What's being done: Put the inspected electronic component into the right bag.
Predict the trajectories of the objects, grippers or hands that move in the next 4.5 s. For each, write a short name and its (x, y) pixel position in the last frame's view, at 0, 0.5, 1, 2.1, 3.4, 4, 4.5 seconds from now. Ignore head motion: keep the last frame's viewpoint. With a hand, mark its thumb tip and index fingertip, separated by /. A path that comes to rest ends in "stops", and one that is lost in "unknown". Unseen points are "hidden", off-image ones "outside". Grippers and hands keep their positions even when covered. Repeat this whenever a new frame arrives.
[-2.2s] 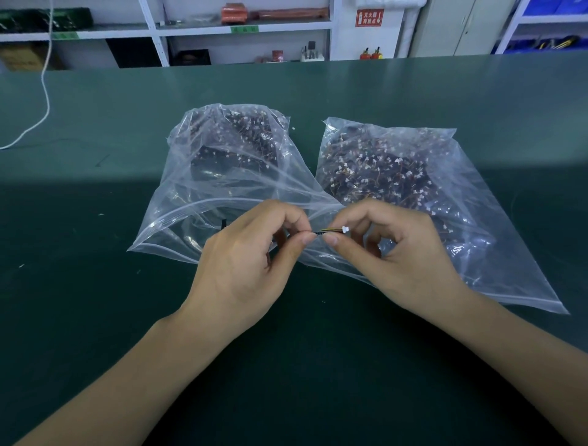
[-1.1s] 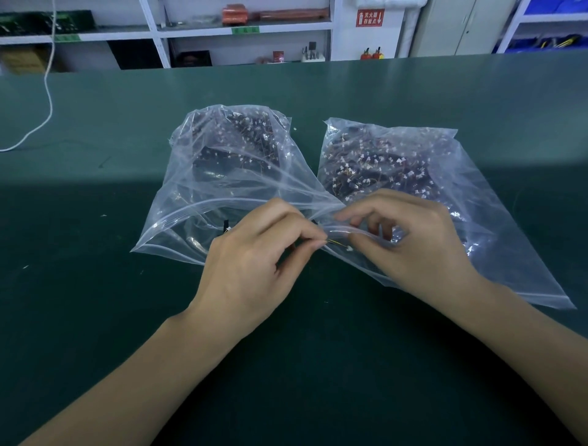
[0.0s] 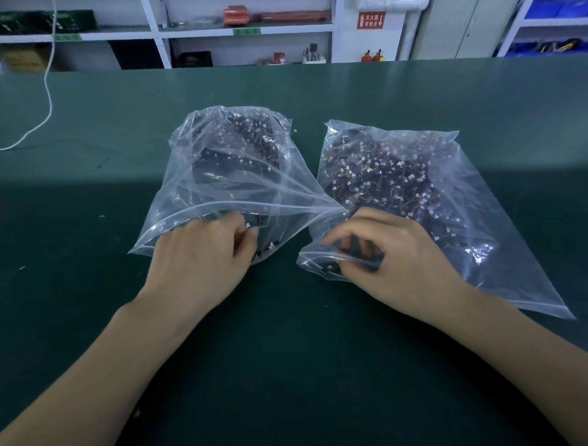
small black circuit strip with wires and white connector: hidden hidden (276, 236) (324, 244) (329, 230) stops
left hand: (254, 229)/(228, 251) (251, 236)/(234, 231) (250, 237)/(242, 240) (267, 234)/(270, 219) (314, 238)/(303, 238) (313, 241)/(317, 239) (310, 245)/(316, 243)
right hand: (344, 262)/(327, 250) (341, 262)/(327, 248) (319, 278)/(320, 248) (329, 249)/(325, 239) (364, 212)/(365, 238) (336, 229)/(377, 228) (338, 232)/(370, 231)

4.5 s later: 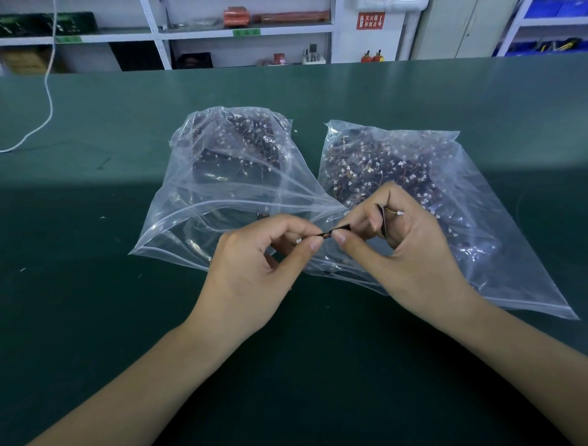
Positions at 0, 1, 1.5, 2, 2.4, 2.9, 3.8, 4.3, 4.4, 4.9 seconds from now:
small black circuit strip with wires and white connector: (328, 233) (328, 234) (315, 220) (333, 261) (342, 266) hidden hidden hidden hidden hidden
small black circuit strip with wires and white connector: (384, 219) (381, 218) (365, 235) (379, 225) (374, 229) (359, 231) (329, 235) (323, 242) stops
left hand: (312, 245)/(317, 243) (310, 241)/(312, 249) (292, 222)/(302, 220) (312, 251)/(314, 249) (333, 261)/(325, 274) (318, 233)/(299, 257) (304, 227)/(304, 246) (307, 234)/(303, 254) (307, 239)/(303, 255) (309, 239)/(303, 256)
right hand: (339, 232)/(372, 231) (336, 234)/(370, 229) (338, 269)/(360, 246) (356, 254)/(372, 239) (350, 261)/(370, 243) (360, 230)/(356, 255) (335, 236)/(326, 207) (335, 236)/(323, 213) (333, 239)/(322, 215) (334, 239)/(325, 224)

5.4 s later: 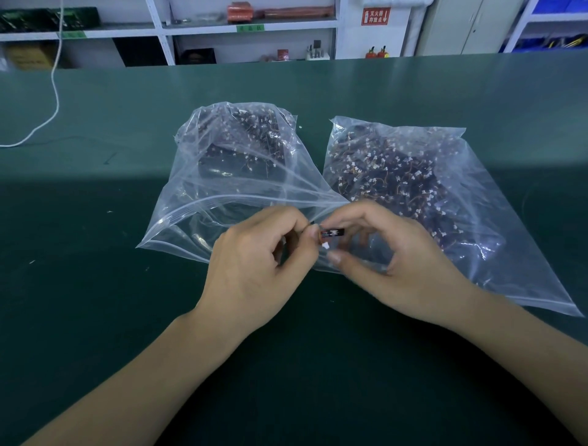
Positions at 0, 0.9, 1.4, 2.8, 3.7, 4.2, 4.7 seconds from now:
small black circuit strip with wires and white connector: hidden hidden hidden (240, 243) (310, 233) (320, 241) (329, 228)
left hand: (308, 228)/(298, 248) (326, 241)/(324, 252) (346, 262)/(327, 268) (259, 234)/(232, 238) (300, 230)/(295, 231) (320, 240)/(313, 232) (313, 231)/(305, 232)
right hand: (333, 252)/(325, 225) (345, 242)/(340, 212) (342, 251)/(332, 222) (345, 255)/(329, 234) (335, 244)/(336, 226) (335, 243)/(332, 239) (342, 231)/(341, 230)

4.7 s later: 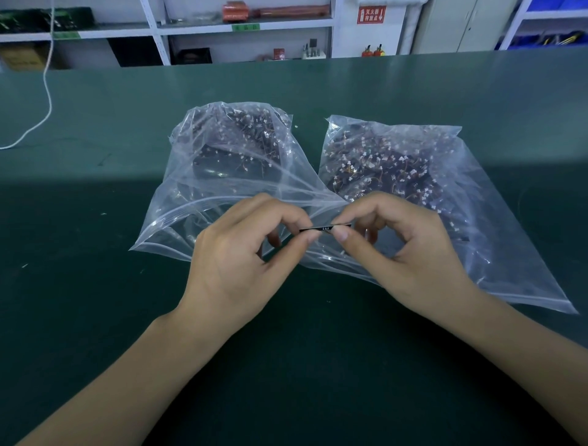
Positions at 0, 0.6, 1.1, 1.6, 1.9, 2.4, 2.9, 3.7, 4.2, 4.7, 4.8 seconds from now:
small black circuit strip with wires and white connector: (324, 228) (324, 229) (325, 231) (323, 231) (318, 220) (338, 250) hidden hidden hidden hidden hidden
small black circuit strip with wires and white connector: hidden hidden hidden hidden hidden hidden hidden hidden (256, 243) (339, 239) (342, 236)
left hand: (308, 231)/(300, 232) (310, 236)/(302, 238) (309, 238)/(303, 239) (307, 235)/(303, 235) (294, 223)/(295, 223) (310, 238)/(315, 247) (303, 237)/(278, 263) (242, 232)/(223, 231) (276, 234)/(275, 233) (326, 251)/(324, 249) (327, 255)/(327, 251)
right hand: (337, 231)/(337, 230) (338, 232)/(338, 232) (336, 234)/(338, 235) (333, 238)/(331, 229) (347, 266)/(334, 219) (353, 245)/(350, 233) (349, 245)/(349, 234) (349, 246)/(345, 236) (335, 259)/(331, 230) (351, 213)/(342, 249) (349, 215)/(345, 251)

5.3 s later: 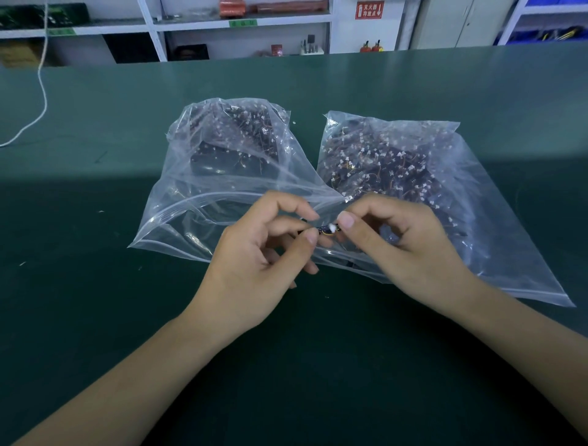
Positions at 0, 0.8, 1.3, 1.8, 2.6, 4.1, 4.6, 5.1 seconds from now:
small black circuit strip with wires and white connector: (325, 229) (320, 236) (321, 241) (317, 249) hidden hidden hidden hidden
small black circuit strip with wires and white connector: hidden hidden hidden hidden hidden (302, 226) (332, 237) (329, 231)
small black circuit strip with wires and white connector: hidden hidden hidden hidden hidden (302, 234) (318, 251) (316, 240)
left hand: (310, 233)/(308, 219) (308, 239)/(320, 229) (313, 241)/(322, 231) (309, 253)/(317, 239) (311, 265)/(309, 271) (307, 234)/(274, 246) (324, 250)/(302, 261) (311, 244)/(311, 242)
right hand: (342, 219)/(337, 235) (333, 230)/(334, 243) (334, 235)/(338, 248) (351, 247)/(343, 233) (349, 245)/(342, 236) (332, 233)/(333, 231) (335, 229)/(341, 241) (340, 224)/(342, 231)

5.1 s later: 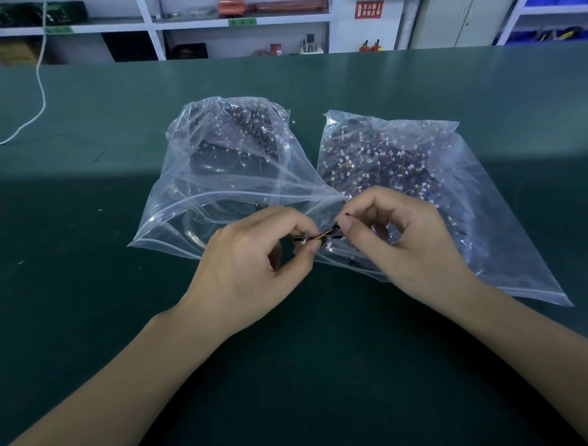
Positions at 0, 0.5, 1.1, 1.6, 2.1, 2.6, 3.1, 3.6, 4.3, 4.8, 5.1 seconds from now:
small black circuit strip with wires and white connector: (329, 230) (322, 230) (321, 224) (322, 226) (320, 231) (318, 234) (314, 221) (328, 246) (355, 261) stops
small black circuit strip with wires and white connector: (316, 238) (320, 240) (327, 301) (327, 301) (327, 301) (327, 301) (327, 301) (327, 301) (329, 304) (337, 278) (330, 222)
left hand: (311, 242)/(311, 241) (307, 226)/(308, 236) (305, 220)/(307, 219) (306, 229)/(303, 248) (302, 232)/(302, 247) (303, 237)/(300, 250) (294, 218)/(304, 214) (313, 236)/(316, 237) (330, 280)/(334, 277) (328, 275)/(323, 279) (306, 221)/(301, 235)
right hand: (340, 223)/(343, 230) (343, 229)/(344, 232) (341, 219)/(342, 220) (338, 222)/(338, 228) (334, 231)/(335, 238) (332, 232)/(336, 238) (339, 262)/(331, 223) (348, 231)/(344, 213) (349, 229)/(346, 214) (347, 224)/(341, 222) (352, 212)/(342, 230)

